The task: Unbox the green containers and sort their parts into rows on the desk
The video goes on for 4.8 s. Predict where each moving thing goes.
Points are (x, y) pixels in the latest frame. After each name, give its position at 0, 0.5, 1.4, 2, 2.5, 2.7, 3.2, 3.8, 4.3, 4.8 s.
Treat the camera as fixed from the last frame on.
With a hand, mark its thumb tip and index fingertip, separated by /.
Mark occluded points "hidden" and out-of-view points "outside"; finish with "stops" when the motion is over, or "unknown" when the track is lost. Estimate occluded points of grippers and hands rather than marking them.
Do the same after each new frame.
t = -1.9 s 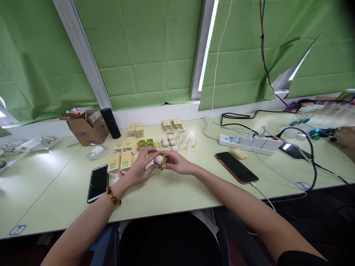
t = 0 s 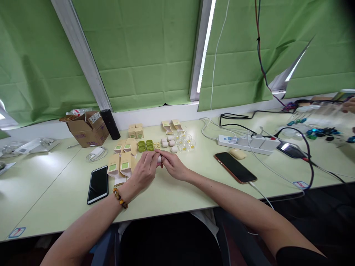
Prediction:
white rounded insert: (159, 159) (154, 157) (140, 147) (159, 146) (168, 148) (168, 149) (167, 149) hidden hidden hidden
green square container cup: hidden (160, 157) (156, 172) (154, 179) (154, 181) (154, 181) (155, 181) (160, 157) (159, 156) (164, 149)
left hand: (158, 162)/(163, 153) (154, 160)/(156, 152) (138, 147)/(141, 145) (160, 148)/(162, 143) (168, 150)/(167, 149) (168, 151)/(166, 151) (167, 150)/(166, 148) (151, 155)/(152, 149) (157, 161)/(155, 152) (155, 160)/(151, 148)
right hand: (163, 157)/(153, 151) (157, 162)/(154, 152) (156, 178)/(152, 169) (156, 186)/(150, 175) (156, 189)/(149, 177) (156, 189)/(150, 178) (157, 188)/(150, 178) (164, 163)/(159, 152) (161, 162)/(160, 150) (165, 156)/(163, 143)

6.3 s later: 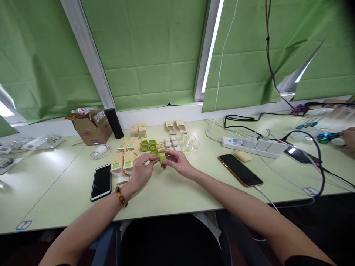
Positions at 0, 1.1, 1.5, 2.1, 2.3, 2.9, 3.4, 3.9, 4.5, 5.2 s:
green square container cup: (162, 157) (162, 156) (161, 158) (161, 160) (160, 158) (148, 151) (145, 151) (145, 148) stops
left hand: (157, 159)/(158, 160) (161, 161)/(159, 151) (161, 163)/(160, 153) (160, 164)/(163, 155) (155, 161)/(159, 153) (147, 156)/(148, 147) (143, 155)/(145, 150) (144, 152)/(145, 144) (154, 155)/(155, 154) (143, 149)/(143, 149)
right hand: (162, 161)/(158, 154) (164, 161)/(162, 152) (167, 158)/(162, 158) (166, 158)/(163, 160) (166, 158)/(164, 161) (165, 147)/(163, 151) (161, 149)/(160, 152) (163, 153)/(160, 149) (159, 155)/(161, 142) (160, 162)/(155, 158)

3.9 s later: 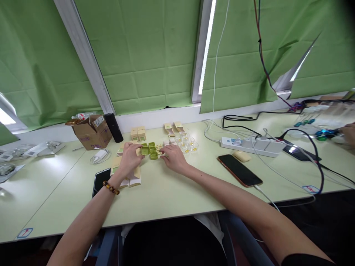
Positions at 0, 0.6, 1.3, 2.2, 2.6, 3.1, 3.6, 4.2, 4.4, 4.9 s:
left hand: (144, 155)/(144, 147) (153, 158)/(154, 157) (142, 152)/(142, 152) (139, 160)/(143, 163) (141, 162)/(143, 166) (140, 162)/(145, 164) (142, 161)/(145, 165) (130, 139)/(133, 139) (134, 139)/(135, 133) (140, 139)/(141, 136)
right hand: (162, 155)/(160, 152) (158, 158)/(159, 145) (160, 164)/(155, 161) (159, 165)/(153, 160) (159, 165)/(153, 160) (159, 165)/(153, 160) (159, 165)/(153, 160) (155, 187)/(156, 185) (156, 184)/(154, 182) (156, 184)/(152, 181)

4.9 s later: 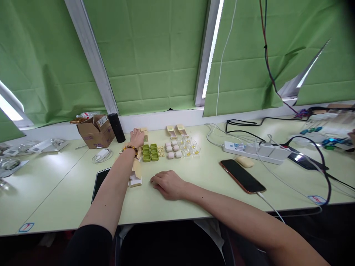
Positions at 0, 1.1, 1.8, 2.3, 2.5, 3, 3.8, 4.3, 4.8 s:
small beige carton with green label: (144, 137) (149, 129) (163, 164) (163, 167) (163, 168) (162, 174) (163, 167) (162, 166) (165, 166)
left hand: (142, 140)/(143, 137) (145, 131)/(144, 127) (159, 156)/(153, 157) (158, 160)/(154, 158) (159, 162)/(154, 159) (159, 163)/(155, 159) (154, 169)/(153, 159) (167, 173)/(158, 163) (163, 174)/(165, 161)
right hand: (156, 186)/(153, 183) (157, 182)/(153, 179) (167, 157)/(167, 153) (165, 163)/(165, 157) (166, 159)/(165, 158) (163, 173)/(160, 157) (169, 168)/(161, 155) stops

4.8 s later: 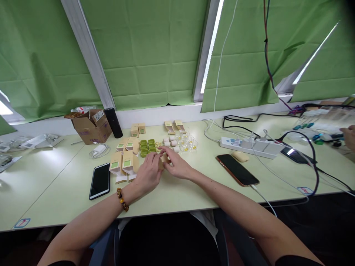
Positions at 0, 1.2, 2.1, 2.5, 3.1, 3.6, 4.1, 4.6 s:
small beige carton with green label: (163, 161) (162, 160) (159, 158) (159, 159) (159, 159) (161, 161) (157, 150) (147, 143)
green container with clear lid: hidden hidden hidden hidden hidden hidden (167, 150) (166, 159)
left hand: (161, 169)/(163, 156) (159, 168)/(163, 156) (156, 163)/(156, 149) (156, 163)/(156, 151) (156, 164)/(157, 148) (159, 168)/(163, 151) (152, 160)/(153, 143) (148, 150)/(141, 134)
right hand: (164, 163)/(158, 149) (169, 163)/(164, 147) (171, 158)/(159, 154) (169, 159)/(164, 159) (164, 162)/(162, 158) (164, 159)/(165, 161) (169, 145)/(174, 147) (167, 156)/(168, 157)

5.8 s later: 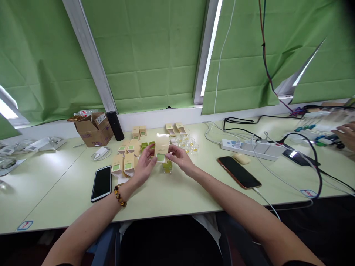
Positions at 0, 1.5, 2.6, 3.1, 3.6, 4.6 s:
small beige carton with green label: (161, 149) (162, 149) (162, 149) (162, 150) (163, 154) (153, 149)
left hand: (156, 155)/(155, 145) (158, 159)/(155, 149) (159, 160)/(157, 151) (161, 161)/(156, 152) (162, 161)/(159, 153) (149, 155)/(148, 154)
right hand: (165, 155)/(163, 152) (165, 154)/(161, 148) (166, 152)/(164, 149) (167, 152)/(163, 152) (167, 151)/(165, 149) (171, 148)/(170, 151)

